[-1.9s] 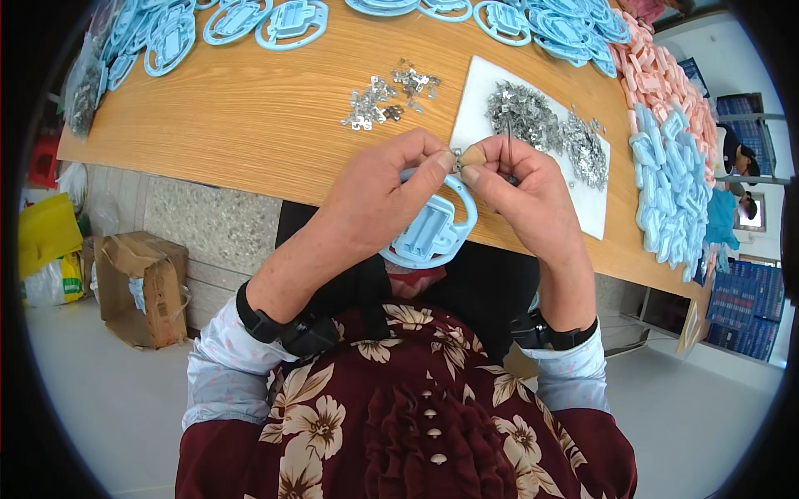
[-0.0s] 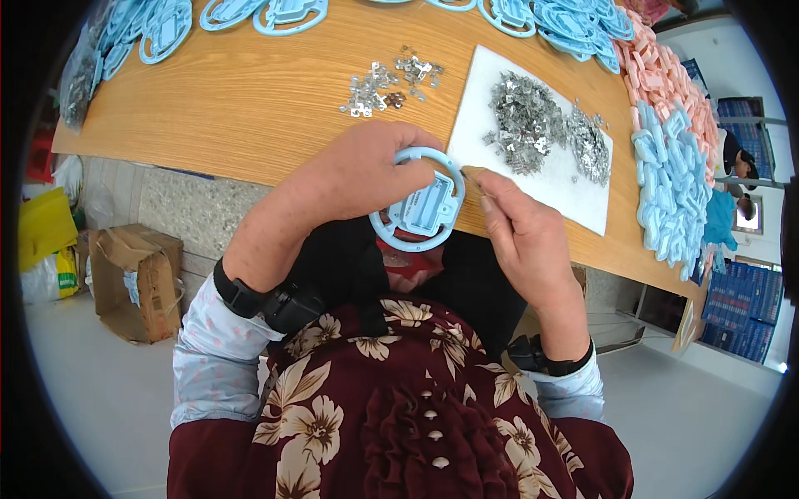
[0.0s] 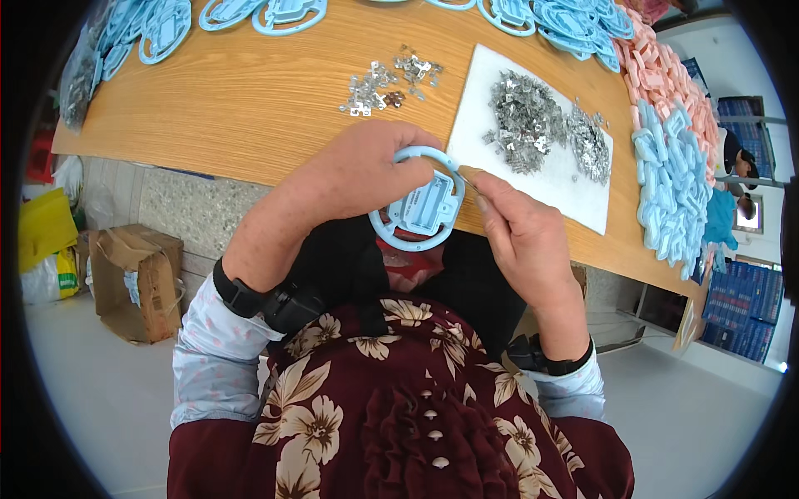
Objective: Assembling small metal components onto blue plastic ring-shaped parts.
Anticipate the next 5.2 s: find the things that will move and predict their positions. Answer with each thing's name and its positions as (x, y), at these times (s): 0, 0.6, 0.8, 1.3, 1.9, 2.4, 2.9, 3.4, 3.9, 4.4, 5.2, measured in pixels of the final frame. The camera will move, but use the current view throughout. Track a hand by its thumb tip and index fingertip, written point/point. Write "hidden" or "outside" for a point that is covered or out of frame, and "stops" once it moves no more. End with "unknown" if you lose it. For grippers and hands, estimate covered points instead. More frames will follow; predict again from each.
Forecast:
blue plastic ring part: (418, 200) (417, 202) (416, 202) (437, 178) (427, 161) (460, 174) (466, 216) (453, 190) stops
small thin screwdriver: hidden hidden hidden (524, 142) (517, 185) (510, 219) (516, 205) (522, 193) (526, 182) hidden hidden
left hand: (417, 171)/(430, 157) (424, 171)/(433, 160) (425, 170)/(429, 158) (436, 143)/(461, 133) (442, 136)/(474, 129) (467, 154)/(482, 150) (475, 186)/(480, 171) (452, 161)/(462, 132) (449, 168)/(443, 136) (450, 169)/(450, 151) (445, 165)/(448, 143)
right hand: (483, 202)/(472, 175) (480, 203)/(464, 181) (478, 201)/(470, 184) (523, 166)/(502, 153) (460, 195)/(453, 150) (463, 238)/(496, 185) (549, 213)/(541, 202) (580, 180)/(579, 180) (495, 175)/(498, 172) (469, 179)/(478, 171) (495, 208)/(482, 177)

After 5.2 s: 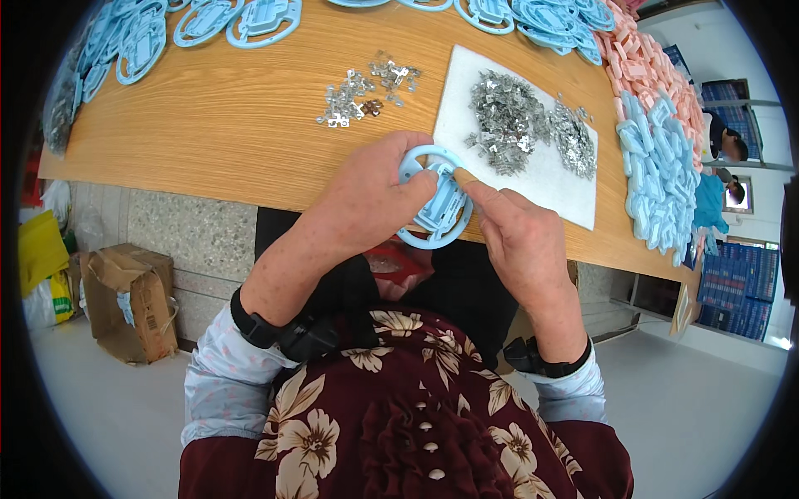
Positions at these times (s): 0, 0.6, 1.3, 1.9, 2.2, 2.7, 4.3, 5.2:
blue plastic ring part: (433, 197) (434, 199) (447, 197) (482, 202) (481, 212) (433, 172) (417, 196) (401, 225)
small thin screwdriver: hidden (469, 186) (518, 179) (538, 151) (530, 159) (496, 172) (516, 160) (587, 150)
left hand: (427, 172)/(430, 149) (429, 180)/(429, 153) (435, 180)/(448, 148) (437, 160)/(451, 127) (455, 185)/(476, 146) (457, 155)/(480, 149) (406, 177)/(421, 143) (405, 162)/(419, 175)
right hand: (481, 212)/(466, 181) (489, 194)/(472, 185) (504, 190)/(500, 170) (528, 170)/(503, 158) (524, 169)/(497, 153) (500, 186)/(500, 158) (504, 162)/(508, 148) (572, 155)/(575, 146)

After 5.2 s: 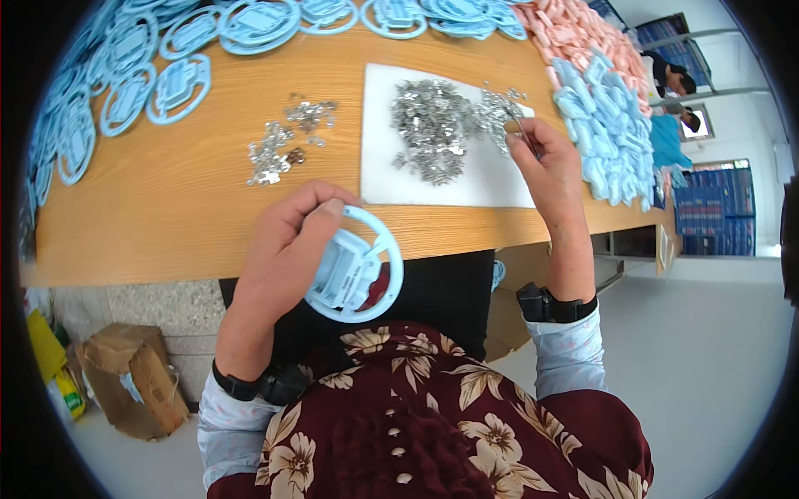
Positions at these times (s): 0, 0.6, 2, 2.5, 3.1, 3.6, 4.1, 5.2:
blue plastic ring part: (350, 264) (357, 248) (391, 268) (393, 267) (365, 240) (365, 237) (366, 234) (366, 246)
small thin screwdriver: (523, 135) (475, 178) (505, 182) (457, 200) (438, 207) (401, 215) (410, 235) (439, 217)
small metal contact clip: hidden hidden (476, 176) (429, 212) (412, 208) (376, 207) hidden hidden
left hand: (337, 204)/(355, 211) (335, 193)/(350, 199) (394, 211)/(399, 206) (419, 220)/(412, 219) (351, 187)/(368, 182) (350, 184)/(359, 180) (348, 182)/(358, 178) (382, 220)/(407, 226)
right hand: (509, 144)/(510, 134) (464, 179)/(465, 167) (478, 185)/(479, 179) (443, 215)/(443, 207) (427, 217)/(430, 208) (395, 218)/(402, 214) (414, 235)/(405, 204) (398, 235)/(398, 206)

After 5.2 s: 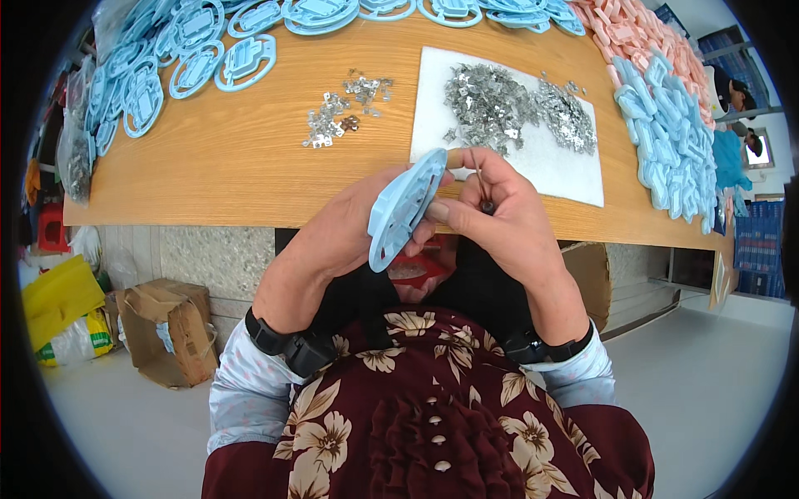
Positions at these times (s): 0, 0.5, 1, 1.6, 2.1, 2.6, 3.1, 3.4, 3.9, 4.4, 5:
blue plastic ring part: (407, 210) (409, 215) (576, 263) hidden hidden hidden hidden hidden hidden hidden hidden
blue plastic ring part: (385, 6) (385, 6) (385, 6) (385, 6) outside (506, 199) (355, 238) (355, 247) (353, 228) (352, 224) (348, 229)
small thin screwdriver: (483, 190) (507, 179) hidden hidden hidden (558, 181) (432, 141) (378, 110) (409, 117) (421, 121) (452, 169)
small metal spring contact: hidden hidden hidden hidden hidden hidden hidden hidden (372, 153) (382, 158) (412, 186)
left hand: (424, 184)/(451, 196) (414, 189)/(463, 212) (450, 194)/(467, 204) (382, 8)/outside (391, 0)/outside (475, 206)/(521, 142) (327, 173)/(353, 181) (354, 190)/(370, 189) (360, 168)/(372, 164) (373, 173)/(373, 172) (373, 171)/(378, 176)
right hand: (440, 202)/(444, 176) (464, 202)/(462, 188) (602, 261)/(595, 264) (604, 257)/(602, 259) (590, 240)/(589, 240) (543, 188)/(513, 174) (417, 158)/(415, 137) (388, 117)/(384, 107) (375, 139)/(387, 137) (392, 148)/(402, 161) (428, 183)/(435, 183)

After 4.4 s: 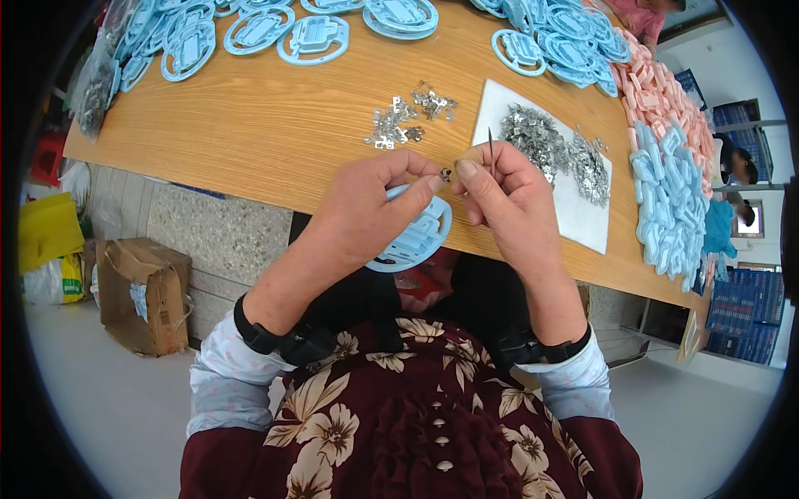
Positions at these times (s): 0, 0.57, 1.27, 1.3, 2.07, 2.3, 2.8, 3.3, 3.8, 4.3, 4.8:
blue plastic ring part: (407, 230) (404, 234) (444, 186) (443, 186) (425, 209) (423, 213) (423, 213) (388, 181) (153, 142) (416, 207) (412, 213)
small thin screwdriver: (492, 152) (505, 200) (512, 199) (512, 199) (482, 193) (480, 191) (471, 193) (494, 184) (497, 189) (480, 188) (457, 192)
small metal spring contact: (446, 175) (466, 207) (470, 210) (469, 209) hidden hidden hidden (458, 171) (452, 173) (457, 182) (436, 187)
left hand: (435, 187)/(430, 185) (439, 185)/(434, 190) (402, 151)/(417, 137) (402, 156)/(417, 139) (426, 159)/(430, 167) (428, 159)/(431, 175) (427, 160)/(434, 178) (376, 136)/(387, 130) (175, 137)/(182, 100) (417, 159)/(421, 162) (418, 168)/(418, 167)
right hand: (462, 169)/(463, 182) (482, 208)/(486, 208) (481, 216)/(477, 216) (481, 215)/(476, 215) (453, 190)/(457, 185) (450, 191)/(455, 184) (450, 196)/(457, 186) (467, 185)/(472, 175) (463, 188)/(473, 188) (467, 196)/(473, 183) (451, 201)/(460, 195)

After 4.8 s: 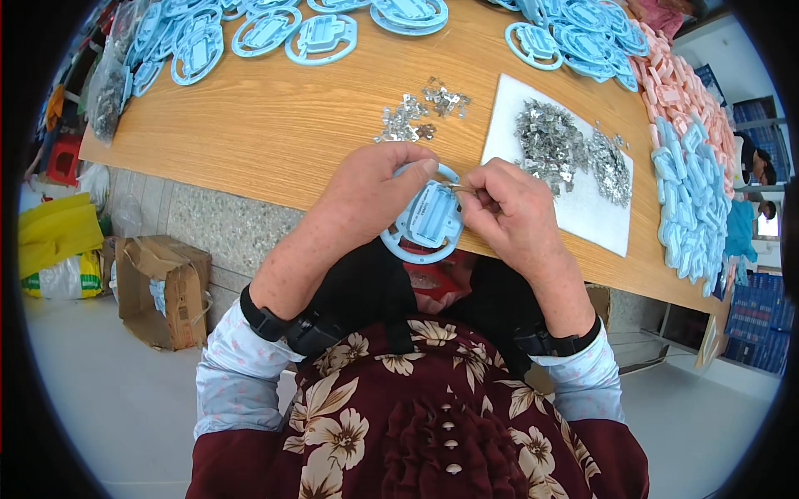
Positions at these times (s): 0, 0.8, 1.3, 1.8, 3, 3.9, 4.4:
small thin screwdriver: (469, 191) (459, 189) (472, 191) (468, 201) (491, 200) (459, 192) (488, 181)
left hand: (429, 167)/(430, 166) (433, 187)/(431, 166) (437, 196)/(430, 164) (431, 183)/(428, 162) (421, 171)/(429, 160) (422, 172)/(431, 162) (429, 180)/(432, 166)
right hand: (463, 200)/(472, 194) (462, 201)/(473, 198) (468, 202)/(467, 182) (473, 225)/(464, 192) (474, 209)/(477, 196) (463, 203)/(469, 197) (494, 200)/(495, 188)

